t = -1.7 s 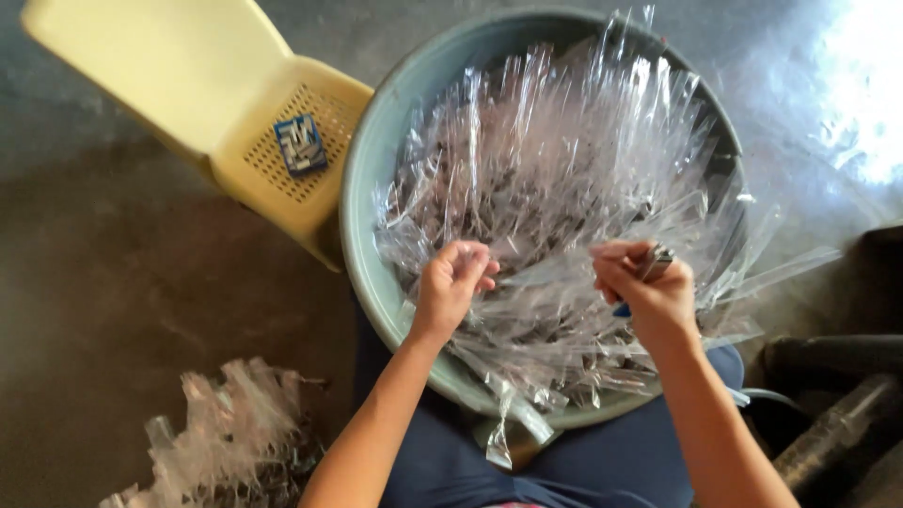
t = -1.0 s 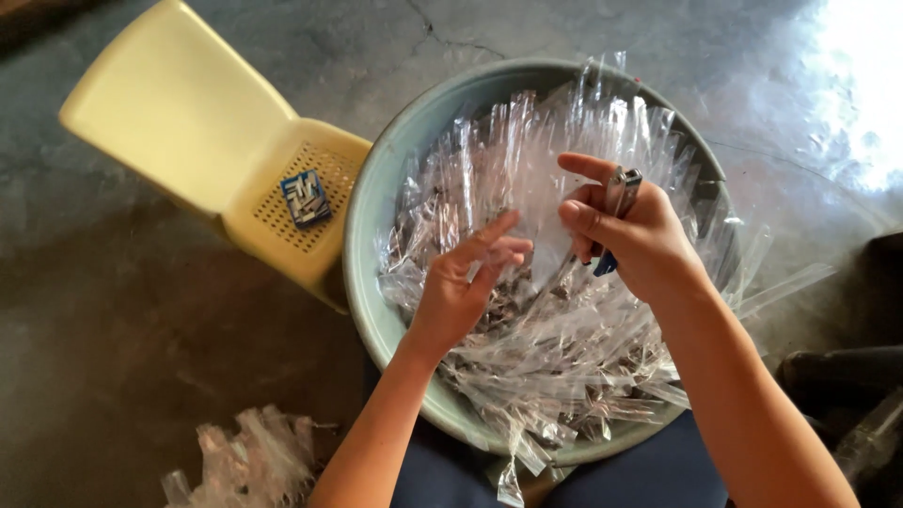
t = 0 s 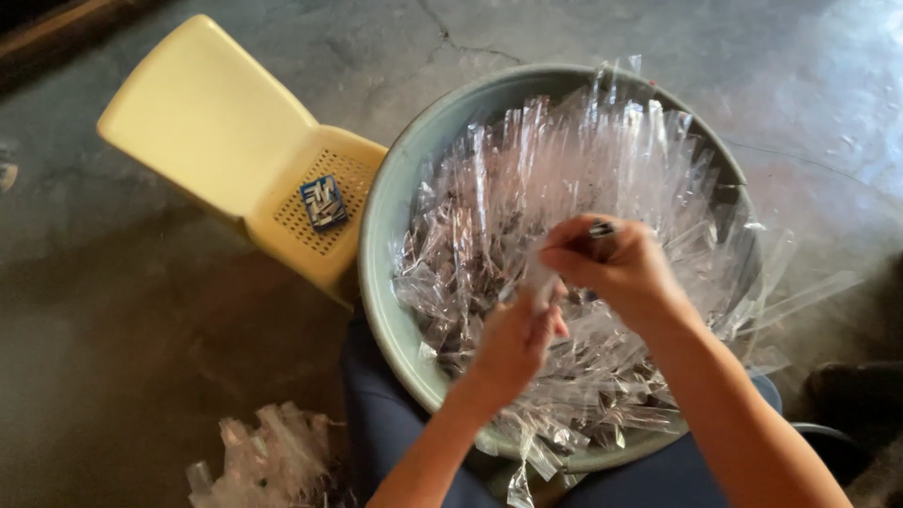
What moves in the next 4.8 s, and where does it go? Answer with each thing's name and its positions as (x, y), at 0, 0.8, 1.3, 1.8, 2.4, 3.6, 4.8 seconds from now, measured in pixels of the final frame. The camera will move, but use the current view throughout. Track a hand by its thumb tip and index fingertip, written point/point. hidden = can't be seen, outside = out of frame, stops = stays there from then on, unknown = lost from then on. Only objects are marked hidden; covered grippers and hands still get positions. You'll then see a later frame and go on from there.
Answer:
small blue and metal stapler: (601, 237) (672, 238) (597, 271) (602, 238) (563, 234) (698, 307) (653, 244)
bunch of clear plastic sleeves: (539, 286) (582, 245) (514, 296) (521, 270) (509, 324) (311, 390) (311, 390)
bunch of clear plastic sleeves: hidden hidden hidden hidden hidden (606, 308) (563, 278)
left hand: (556, 311)/(565, 285) (449, 220)/(453, 219) (509, 293)/(517, 281) (525, 295)/(533, 332) (496, 375)/(485, 389) (504, 209)/(439, 173) (540, 303)/(563, 255)
right hand: (543, 262)/(549, 249) (605, 234)/(608, 234) (536, 278)/(531, 277) (572, 205)/(584, 187) (541, 189)/(544, 238) (656, 291)/(658, 286) (599, 245)/(588, 203)

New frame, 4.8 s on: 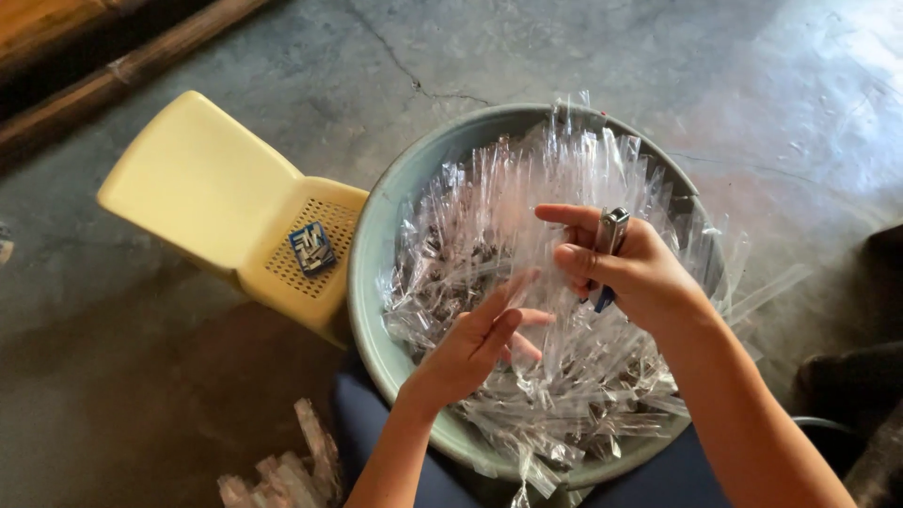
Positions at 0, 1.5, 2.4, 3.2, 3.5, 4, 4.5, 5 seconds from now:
small blue and metal stapler: (608, 251) (712, 271) (541, 271) (610, 213) (580, 218) (584, 256) (620, 274) (602, 254)
bunch of clear plastic sleeves: (533, 289) (620, 271) (490, 278) (242, 394) (283, 479) hidden hidden hidden
bunch of clear plastic sleeves: hidden hidden hidden hidden hidden (538, 295) (561, 283) (533, 291)
left hand: (516, 314)/(533, 269) (523, 236)/(513, 220) (505, 289)/(519, 322) (280, 421)/(284, 434) (336, 442)/(292, 444) (498, 186)/(458, 167) (489, 196)/(491, 188) (510, 287)/(522, 277)
right hand: (561, 256)/(548, 221) (645, 279)/(650, 269) (501, 242)/(507, 224) (577, 189)/(577, 198) (551, 215)/(557, 215) (556, 259)/(557, 255) (575, 271)/(575, 261) (553, 234)/(555, 228)

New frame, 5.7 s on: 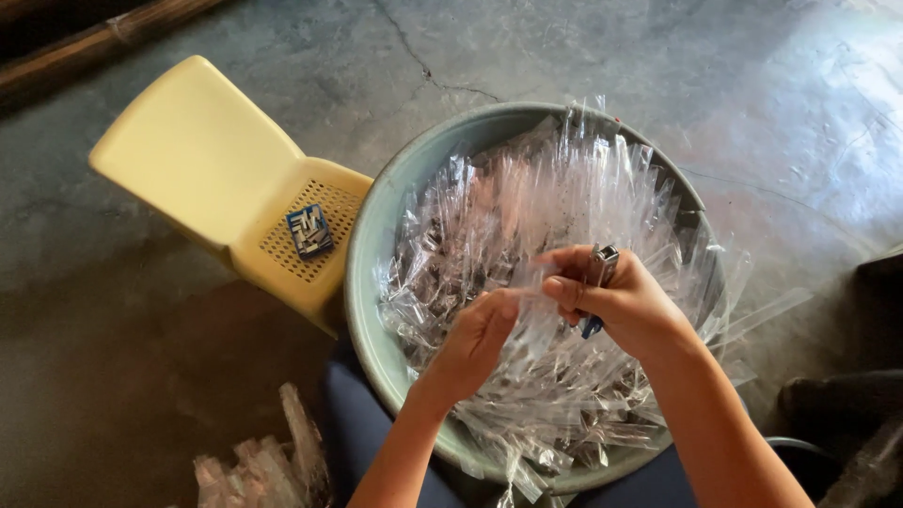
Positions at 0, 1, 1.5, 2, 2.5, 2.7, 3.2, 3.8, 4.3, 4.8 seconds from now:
small blue and metal stapler: (598, 285) (657, 285) (606, 277) (546, 287) (612, 231) (638, 249) (587, 249) (835, 288) (644, 290) (609, 289)
bunch of clear plastic sleeves: (531, 310) (580, 306) (536, 303) (506, 308) (281, 318) (233, 400) hidden hidden hidden hidden
bunch of clear plastic sleeves: hidden hidden hidden hidden hidden hidden (526, 280) (693, 260) (576, 304) (543, 312)
left hand: (516, 307)/(538, 311) (532, 253)/(535, 251) (543, 297)/(554, 325) (509, 319)/(511, 345) (306, 386)/(317, 387) (261, 418)/(245, 438) (317, 328)/(295, 309) (543, 280)/(542, 282) (526, 259)/(516, 240) (522, 275)/(502, 253)
right hand: (548, 288)/(541, 262) (611, 282)/(603, 248) (555, 263)/(559, 248) (533, 233)/(507, 267) (596, 200)/(596, 220) (603, 237)/(601, 236) (570, 256)/(571, 255) (754, 266)/(767, 236) (588, 287)/(585, 247) (558, 278)/(554, 250)

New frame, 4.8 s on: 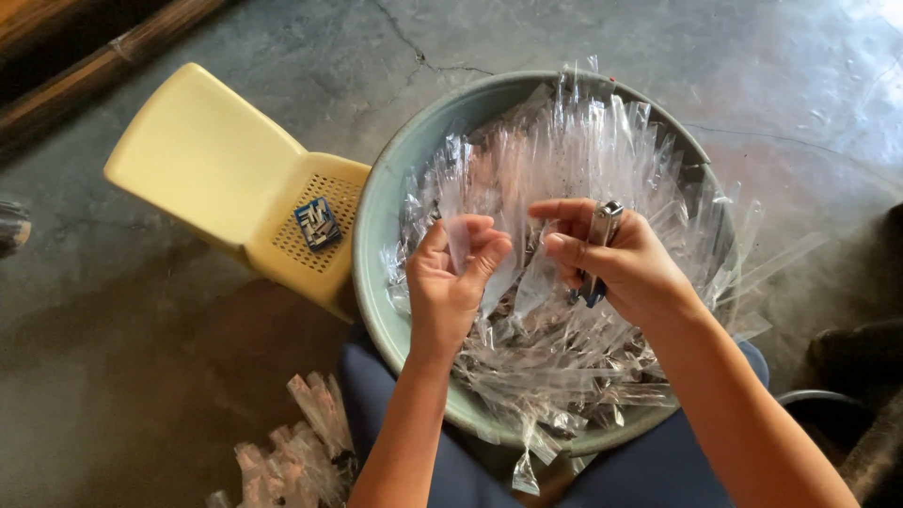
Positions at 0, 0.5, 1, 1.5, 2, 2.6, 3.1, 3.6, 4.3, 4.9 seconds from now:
small blue and metal stapler: (600, 248) (603, 241) (626, 237) (822, 211) (657, 236) (613, 239) (573, 237) (543, 236) (591, 263) (624, 281)
bunch of clear plastic sleeves: (536, 278) (543, 271) (555, 272) (674, 217) (589, 274) (533, 270) (531, 254) (519, 308) (308, 415) (311, 409)
left hand: (511, 242)/(490, 223) (522, 252)/(512, 236) (560, 268)/(562, 287) (573, 279)/(564, 263) (528, 227)/(524, 220) (530, 280)/(538, 249) (524, 266)/(532, 301) (528, 327)/(526, 343) (310, 428)/(287, 426) (467, 223)/(436, 200)
right hand: (548, 243)/(543, 216) (551, 242)/(552, 222) (574, 251)/(565, 216) (726, 202)/(731, 196) (610, 237)/(609, 204) (552, 243)/(555, 232) (551, 203)/(558, 182) (522, 192)/(530, 240) (465, 285)/(488, 266) (585, 275)/(584, 267)

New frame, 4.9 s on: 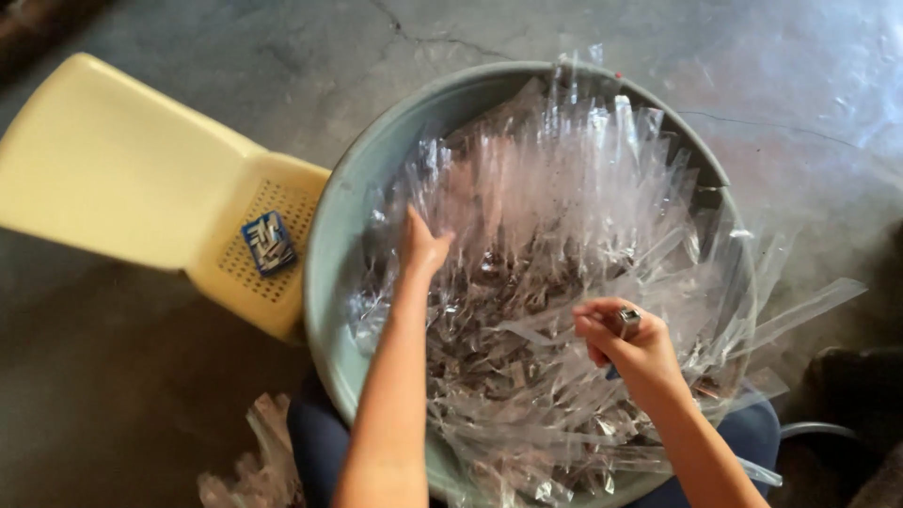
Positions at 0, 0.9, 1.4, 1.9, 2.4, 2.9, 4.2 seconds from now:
small blue and metal stapler: (622, 334) (586, 340) (585, 326) (597, 333) (609, 328) (679, 340) (506, 362)
bunch of clear plastic sleeves: (543, 325) (499, 361) (496, 344) (516, 375) (532, 377) (561, 309) (452, 347)
left hand: (446, 235)/(410, 207) (483, 343)/(477, 337) (490, 363)/(492, 369) (483, 360)/(515, 360) (566, 414)/(566, 414) (434, 242)/(416, 221) (468, 355)/(484, 387)
right hand: (577, 324)/(576, 313) (527, 317)/(532, 307) (525, 318)/(522, 289) (530, 333)/(535, 307) (546, 341)/(552, 319) (597, 333)/(599, 322) (482, 309)/(481, 284)

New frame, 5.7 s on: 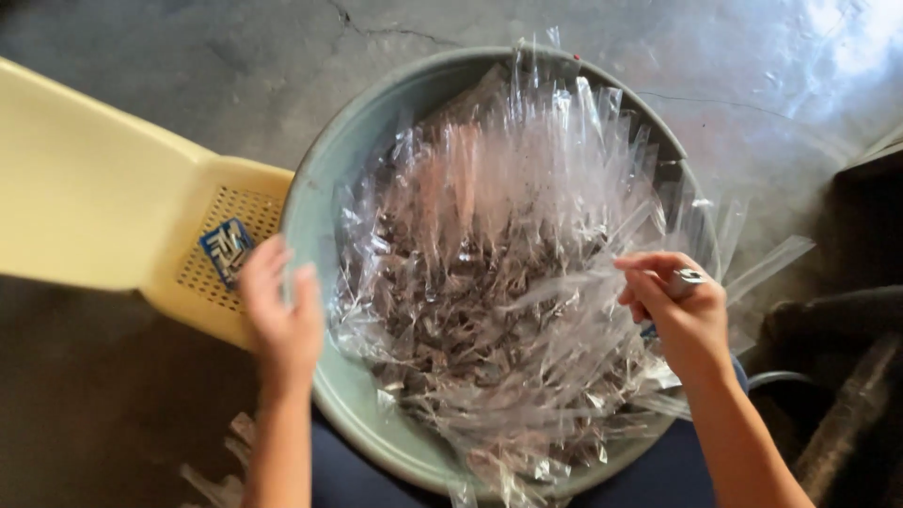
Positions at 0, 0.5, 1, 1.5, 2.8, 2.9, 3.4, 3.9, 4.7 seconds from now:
small blue and metal stapler: (673, 294) (735, 304) (648, 336) (618, 317) (680, 301) (785, 311) (702, 292) (569, 310) (509, 298)
bunch of clear plastic sleeves: (564, 286) (621, 298) (549, 359) (532, 337) (574, 347) (632, 337) (587, 323) (486, 359) (486, 358)
left hand: (303, 268)/(272, 241) (465, 184)/(465, 194) (465, 261)/(463, 274) (440, 269)/(451, 257) (562, 400)/(564, 394) (538, 392)/(545, 379) (449, 266)/(451, 262) (485, 367)/(494, 333) (497, 384)/(501, 395)
right hand: (630, 273)/(630, 265) (665, 296)/(669, 280) (574, 329)/(578, 317) (560, 311)/(558, 286) (601, 301)/(601, 277) (684, 292)/(695, 268) (616, 302)/(616, 267) (502, 316)/(508, 301) (484, 241)/(493, 305)

